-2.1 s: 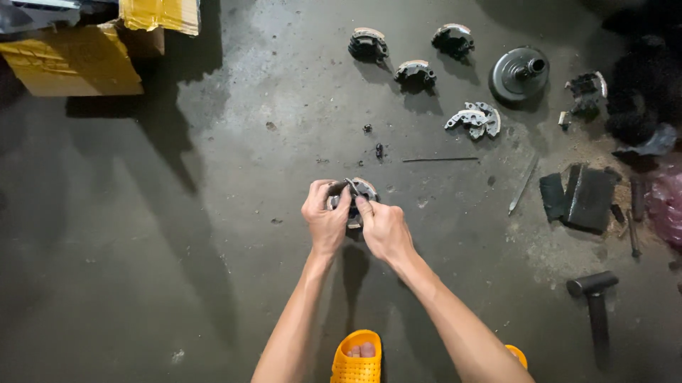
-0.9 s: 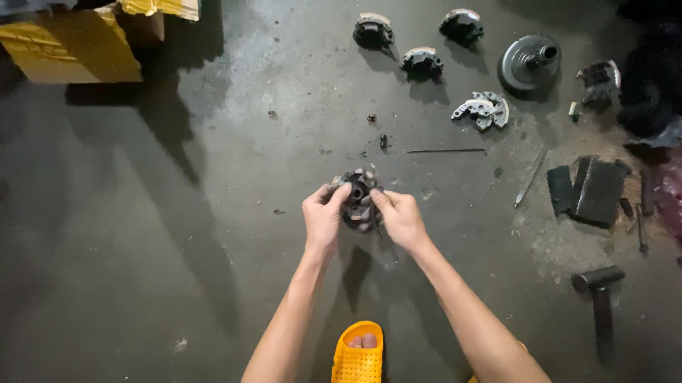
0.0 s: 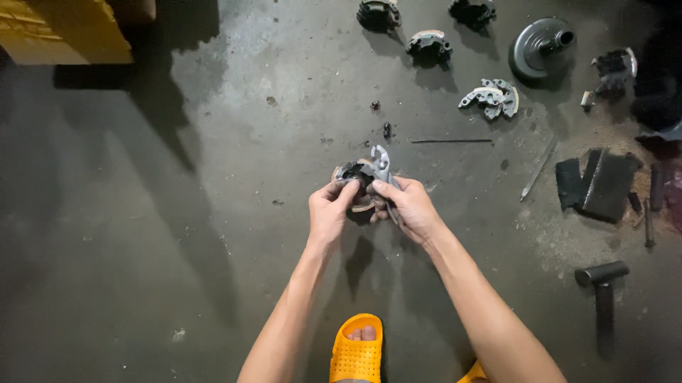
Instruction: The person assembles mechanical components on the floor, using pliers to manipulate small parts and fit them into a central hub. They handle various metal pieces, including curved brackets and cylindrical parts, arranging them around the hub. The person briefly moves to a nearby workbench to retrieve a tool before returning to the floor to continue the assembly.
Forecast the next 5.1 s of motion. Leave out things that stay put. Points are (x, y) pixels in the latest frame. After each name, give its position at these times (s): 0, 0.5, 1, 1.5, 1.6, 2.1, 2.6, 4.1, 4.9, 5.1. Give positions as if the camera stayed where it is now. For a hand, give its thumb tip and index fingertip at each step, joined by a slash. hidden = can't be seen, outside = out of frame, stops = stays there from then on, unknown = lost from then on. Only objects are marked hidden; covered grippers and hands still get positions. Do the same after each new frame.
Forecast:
metal pliers: (387, 187) (394, 178) (394, 195) (371, 183) (371, 181) (366, 171) (367, 173) (447, 150) (366, 169) (365, 171)
left hand: (357, 184)/(357, 187) (343, 163)/(339, 171) (349, 162)/(343, 167) (349, 172)/(348, 163) (349, 171)/(347, 162) (348, 171)/(346, 162) (347, 171)/(345, 162) (359, 145)/(356, 136) (354, 160)/(351, 155) (352, 159)/(352, 156)
right hand: (373, 183)/(373, 189) (389, 185)/(392, 204) (395, 188)/(389, 193) (372, 166)/(371, 178) (371, 165)/(370, 176) (365, 163)/(370, 177) (364, 165)/(377, 182) (442, 151)/(436, 160) (367, 177)/(370, 202) (365, 179)/(375, 204)

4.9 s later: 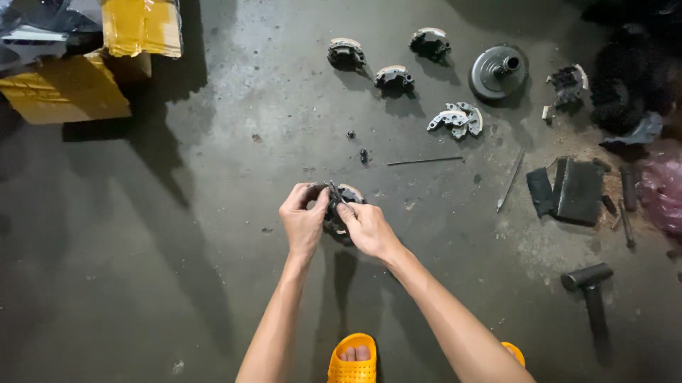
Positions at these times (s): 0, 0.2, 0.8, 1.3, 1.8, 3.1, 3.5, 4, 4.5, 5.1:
metal pliers: (340, 199) (338, 200) (337, 200) (340, 199) (340, 200) (353, 221) (370, 200) (378, 194) (360, 208) (356, 201)
left hand: (327, 191)/(324, 187) (325, 191)/(323, 188) (325, 190)/(323, 189) (326, 191)/(324, 189) (328, 191)/(326, 190) (333, 226)/(333, 231) (338, 199)/(337, 197) (339, 188)/(333, 195) (341, 201)/(339, 190) (338, 200)/(337, 188)
right hand: (341, 206)/(347, 229) (338, 208)/(351, 230) (338, 209)/(349, 229) (339, 209)/(350, 229) (342, 208)/(354, 229) (339, 228)/(342, 233) (362, 204)/(362, 215) (378, 193)/(371, 190) (361, 193)/(363, 206) (355, 187)/(359, 203)

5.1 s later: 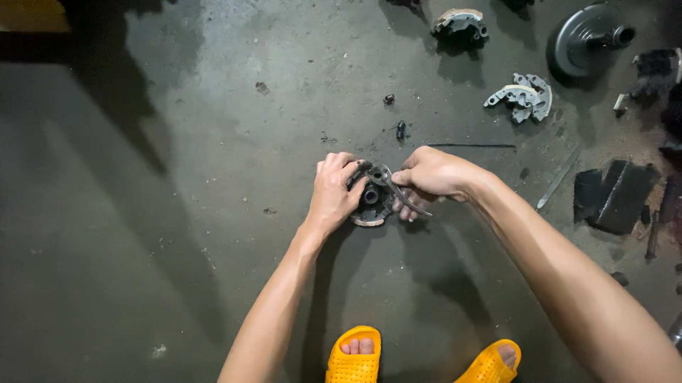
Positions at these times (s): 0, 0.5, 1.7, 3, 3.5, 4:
metal pliers: (397, 191) (398, 186) (379, 168) hidden hidden hidden
left hand: (367, 181)/(369, 167) (367, 182)/(368, 168) (377, 228)/(354, 172) unknown
right hand: (399, 174)/(401, 194) (395, 175)/(402, 196) (383, 157)/(391, 168) outside outside unknown

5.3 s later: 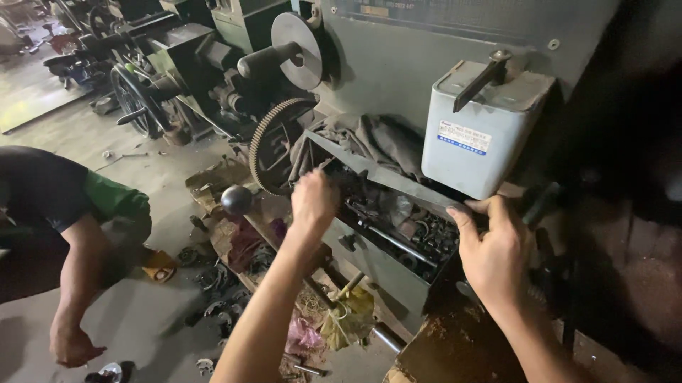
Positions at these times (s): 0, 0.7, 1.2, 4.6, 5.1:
dark strip of sandpaper: hidden (297, 158) (309, 167) outside outside
left hand: (326, 192)/(321, 190) (314, 167)/(310, 169) (319, 192)/(321, 193) outside outside
right hand: (452, 212)/(472, 215) (451, 218)/(475, 221) (446, 220)/(471, 222) outside outside

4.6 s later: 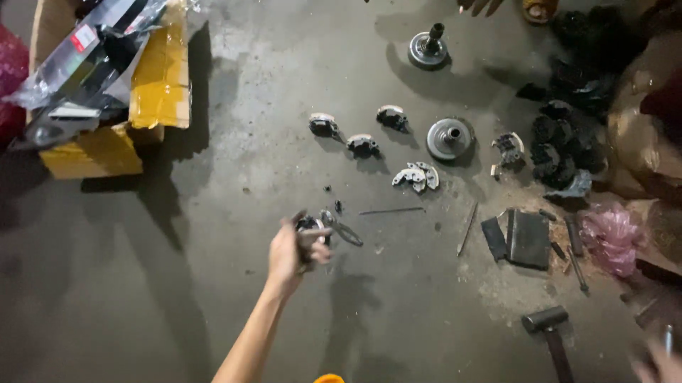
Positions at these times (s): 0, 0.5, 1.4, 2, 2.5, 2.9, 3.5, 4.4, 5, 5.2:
dark strip of sandpaper: (306, 238) (348, 227) (347, 234) (351, 245) (350, 243) (351, 243) (355, 240) stops
left hand: (278, 216)/(301, 215) (330, 198)/(347, 196) (344, 230)/(345, 228) (350, 238)/(350, 242) (347, 236)/(349, 242) (345, 236)/(347, 241) (349, 241)/(352, 238) (357, 243)/(358, 241) (354, 239)/(351, 235) (354, 238)/(352, 236)
right hand: (610, 329)/(621, 309) (353, 239)/(350, 227) (356, 249)/(350, 229) (356, 247)/(351, 239) (355, 246)/(353, 239) (352, 246)/(352, 240) (363, 239)/(361, 238) (362, 236)/(362, 237) (363, 238)/(362, 233) (360, 239)/(358, 233)

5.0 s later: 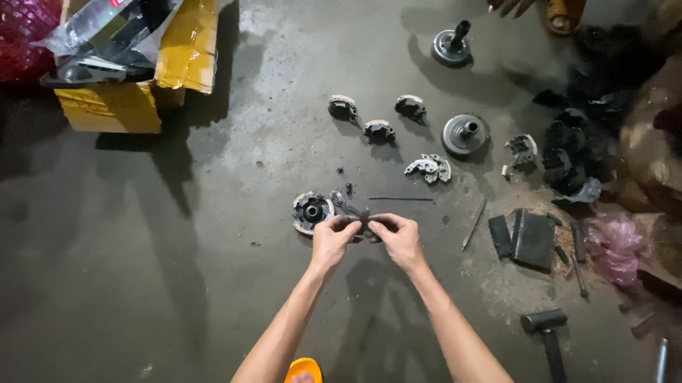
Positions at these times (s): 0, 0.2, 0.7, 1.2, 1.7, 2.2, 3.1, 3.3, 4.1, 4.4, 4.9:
dark strip of sandpaper: (363, 222) (363, 224) (362, 226) (364, 229) (365, 226) (362, 217) (349, 208) (349, 207) (352, 213) (352, 212) (359, 218)
left hand: (362, 225)/(359, 221) (362, 224)/(360, 222) (361, 224)/(360, 224) (360, 227)/(359, 232) (363, 225)/(357, 228) (347, 210)/(352, 210) (340, 207)/(340, 204) (343, 210)/(340, 206) (347, 217)/(344, 213) (347, 215)/(344, 212) (357, 216)/(357, 213)
right hand: (371, 225)/(370, 220) (368, 225)/(367, 219) (368, 226)/(366, 221) (369, 225)/(369, 225) (373, 234)/(366, 228) (376, 223)/(379, 214) (355, 217)/(357, 211) (357, 218)/(357, 210) (356, 224)/(358, 213) (352, 225)/(356, 216) (368, 224)/(367, 217)

